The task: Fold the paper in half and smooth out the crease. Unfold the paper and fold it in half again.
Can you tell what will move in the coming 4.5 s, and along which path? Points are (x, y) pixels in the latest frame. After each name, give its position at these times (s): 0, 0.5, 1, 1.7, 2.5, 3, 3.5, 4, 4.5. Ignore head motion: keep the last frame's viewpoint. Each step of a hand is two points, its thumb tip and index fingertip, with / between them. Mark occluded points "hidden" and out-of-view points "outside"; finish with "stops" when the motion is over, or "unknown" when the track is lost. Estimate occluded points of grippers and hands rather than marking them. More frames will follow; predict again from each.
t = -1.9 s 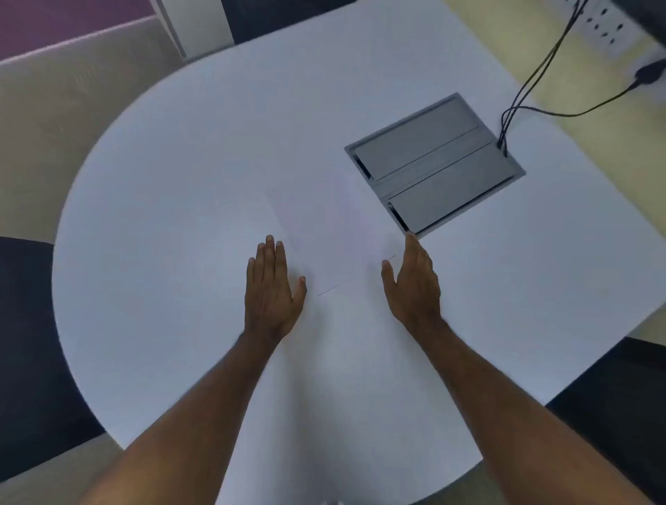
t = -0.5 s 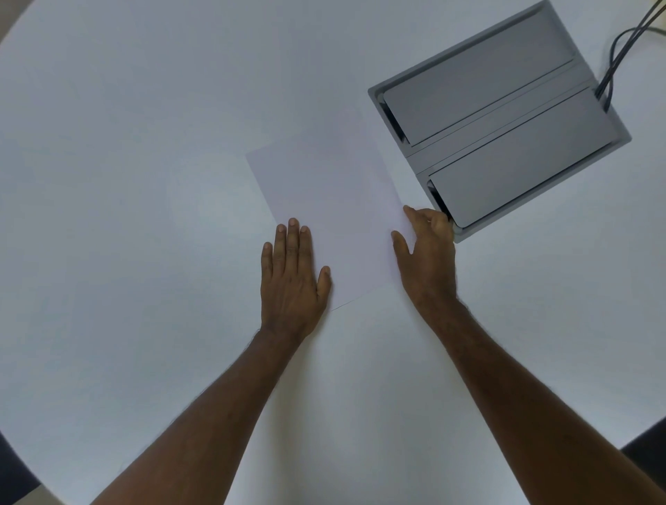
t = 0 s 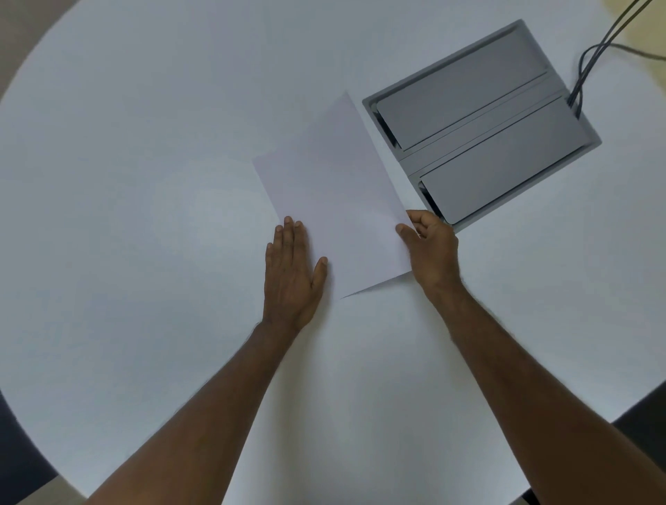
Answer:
white paper sheet: (338, 200) (376, 262) (514, 321) (559, 340) (563, 341) (566, 322) stops
left hand: (317, 258)/(292, 225) (327, 266)/(321, 272) (457, 328)/(458, 340) (516, 359)/(498, 316) (527, 352)/(507, 304) (530, 352)/(511, 306) (446, 336)/(435, 302) (340, 286)/(322, 255) (331, 266)/(304, 233)
right hand: (402, 228)/(406, 216) (468, 305)/(467, 291) (591, 350)/(585, 339) (608, 350)/(612, 332) (610, 353)/(618, 328) (612, 352)/(622, 329) (537, 328)/(541, 309) (425, 259)/(432, 240) (397, 232)/(410, 216)

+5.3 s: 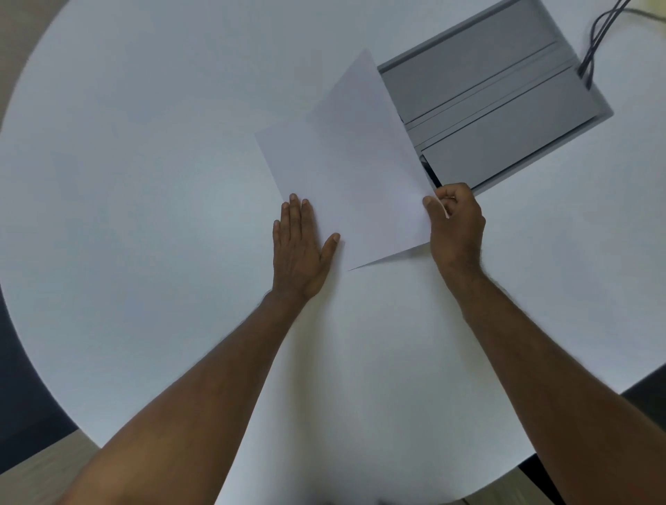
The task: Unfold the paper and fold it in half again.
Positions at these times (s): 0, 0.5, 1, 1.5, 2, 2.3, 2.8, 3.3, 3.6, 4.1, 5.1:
white paper sheet: (349, 172) (362, 215) (311, 319) (213, 321) (154, 285) (153, 270) (152, 256) stops
left hand: (331, 234)/(301, 202) (295, 247)/(301, 255) (242, 327)/(233, 350) (144, 304)/(112, 325) (92, 260)/(78, 273) (92, 275)/(78, 243) (95, 282)/(84, 243) (94, 282)/(86, 245) (127, 277)/(120, 241) (265, 271)/(257, 238) (335, 233)/(308, 196)
right hand: (431, 196)/(437, 197) (426, 286)/(435, 287) (377, 355)/(395, 346) (256, 373)/(259, 352) (169, 360)/(189, 324) (167, 339)/(185, 304) (166, 325)/(182, 288) (164, 325)/(178, 289) (195, 326)/(213, 296) (336, 306)/(354, 281) (392, 200)/(412, 185)

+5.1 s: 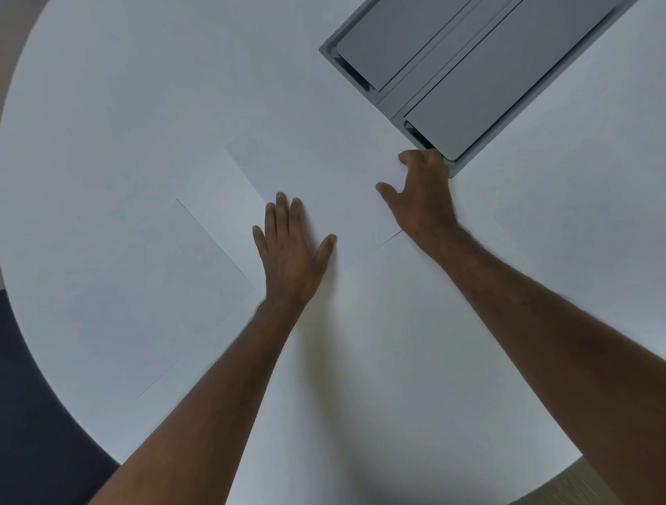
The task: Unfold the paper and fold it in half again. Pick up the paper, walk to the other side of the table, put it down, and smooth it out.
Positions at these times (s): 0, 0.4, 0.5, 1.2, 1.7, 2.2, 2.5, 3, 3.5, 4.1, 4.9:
white paper sheet: (325, 182) (332, 180) (338, 182) (263, 334) outside outside hidden hidden hidden outside outside
left hand: (329, 234)/(291, 202) (324, 239)/(283, 208) (322, 241)/(278, 213) (194, 411)/(212, 398) outside outside unknown
right hand: (382, 182)/(402, 158) (401, 186)/(402, 178) (408, 197)/(409, 187) (348, 384)/(347, 363) outside unknown

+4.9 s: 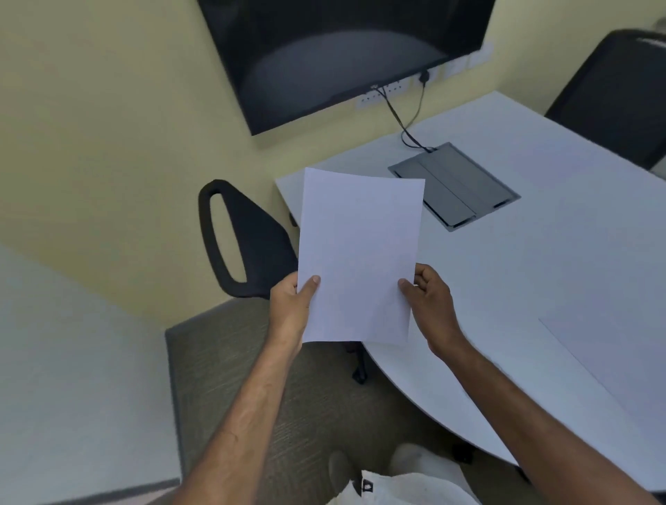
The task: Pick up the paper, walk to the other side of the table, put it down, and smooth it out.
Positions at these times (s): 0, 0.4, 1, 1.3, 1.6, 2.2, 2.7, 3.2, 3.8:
white paper sheet: (359, 258) (373, 219) (366, 228) stops
left hand: (316, 277)/(321, 275) (338, 217)/(342, 220) (347, 218)/(349, 219) (348, 218)/(346, 217) (347, 215)/(348, 208) (344, 225)/(353, 216) (344, 224)/(353, 216) (343, 223)/(353, 216) (350, 231)/(359, 218)
right hand: (402, 280)/(402, 268) (399, 248)/(404, 238) (373, 258)/(390, 245) (364, 258)/(380, 247) (361, 253)/(379, 244) (361, 250)/(380, 242) (361, 251)/(379, 245) (360, 251)/(379, 245) (376, 258)/(397, 254)

